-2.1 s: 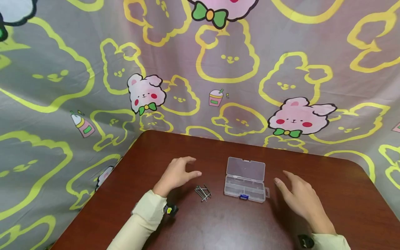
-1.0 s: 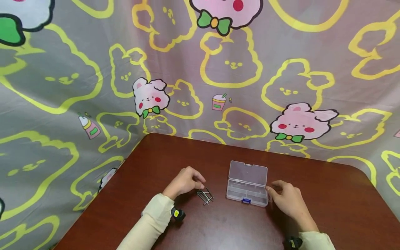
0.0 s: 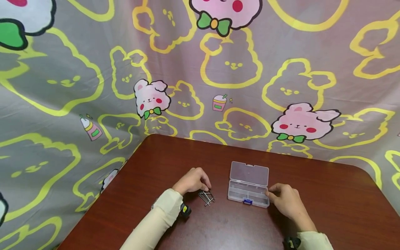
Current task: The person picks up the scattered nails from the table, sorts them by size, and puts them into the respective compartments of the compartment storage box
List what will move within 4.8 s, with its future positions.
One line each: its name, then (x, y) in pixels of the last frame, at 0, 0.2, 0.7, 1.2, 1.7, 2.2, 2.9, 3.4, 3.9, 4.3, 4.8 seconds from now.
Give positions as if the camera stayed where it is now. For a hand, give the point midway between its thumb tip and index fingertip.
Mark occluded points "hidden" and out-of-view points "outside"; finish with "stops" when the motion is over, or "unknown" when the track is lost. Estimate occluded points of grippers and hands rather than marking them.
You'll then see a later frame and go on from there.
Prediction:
long silver nail: (211, 194) (210, 195) (210, 195) (215, 188) (220, 181) (226, 182) (235, 184) (237, 195) (235, 198) stops
left hand: (209, 190) (208, 191) (207, 192) (209, 185) (215, 180) (220, 179) (230, 184) (233, 192) (234, 193) (226, 191) (216, 195)

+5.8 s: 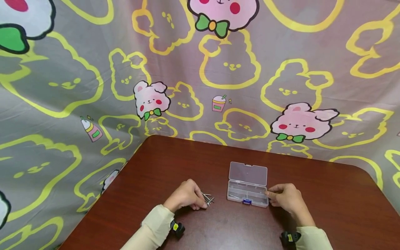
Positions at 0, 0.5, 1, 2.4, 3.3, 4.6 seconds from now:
long silver nail: (210, 201) (211, 203) (210, 200) (226, 188) (235, 194) (236, 195)
left hand: (205, 207) (204, 207) (203, 204) (221, 188) (229, 192) (230, 191)

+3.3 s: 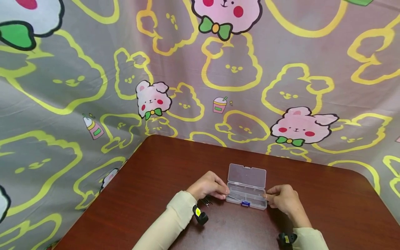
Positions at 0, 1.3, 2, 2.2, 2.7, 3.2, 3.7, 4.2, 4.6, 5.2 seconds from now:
left hand: (228, 193) (229, 192) (221, 189) (218, 189) (212, 189) (204, 190) (201, 194) (200, 195) (199, 194) (200, 191)

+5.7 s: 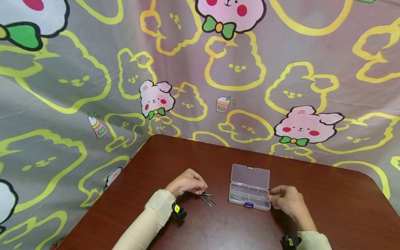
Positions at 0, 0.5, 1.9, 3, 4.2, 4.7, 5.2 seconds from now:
long silver nail: (208, 195) (209, 192) (227, 190) (235, 197) (237, 200) (237, 200) hidden
left hand: (205, 189) (207, 189) (221, 190) (231, 194) (229, 193) (218, 190) (209, 191)

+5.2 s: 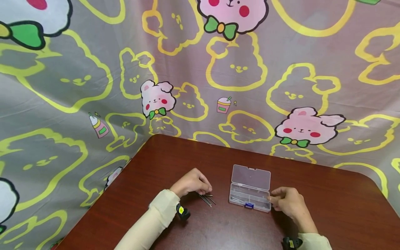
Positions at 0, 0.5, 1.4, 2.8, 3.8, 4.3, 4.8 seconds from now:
long silver nail: (209, 195) (209, 195) (209, 196) (213, 192) (229, 192) (235, 195) (239, 198)
left hand: (210, 191) (202, 195) (203, 197) (208, 194) (223, 193) (230, 195) (234, 196)

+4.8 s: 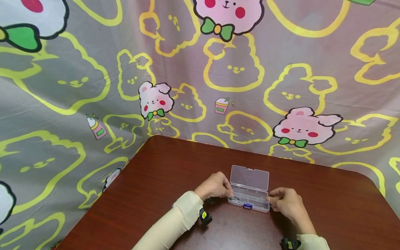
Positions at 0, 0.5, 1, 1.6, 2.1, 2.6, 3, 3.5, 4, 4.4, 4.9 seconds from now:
short thin nail: hidden hidden hidden (200, 191) (200, 191) (200, 191) (199, 190) (205, 185) (214, 183) (222, 183) (232, 186)
left hand: (232, 196) (234, 196) (225, 191) (211, 186) (201, 185) (197, 189) (195, 189) (202, 186) (212, 185) (220, 185) (230, 188)

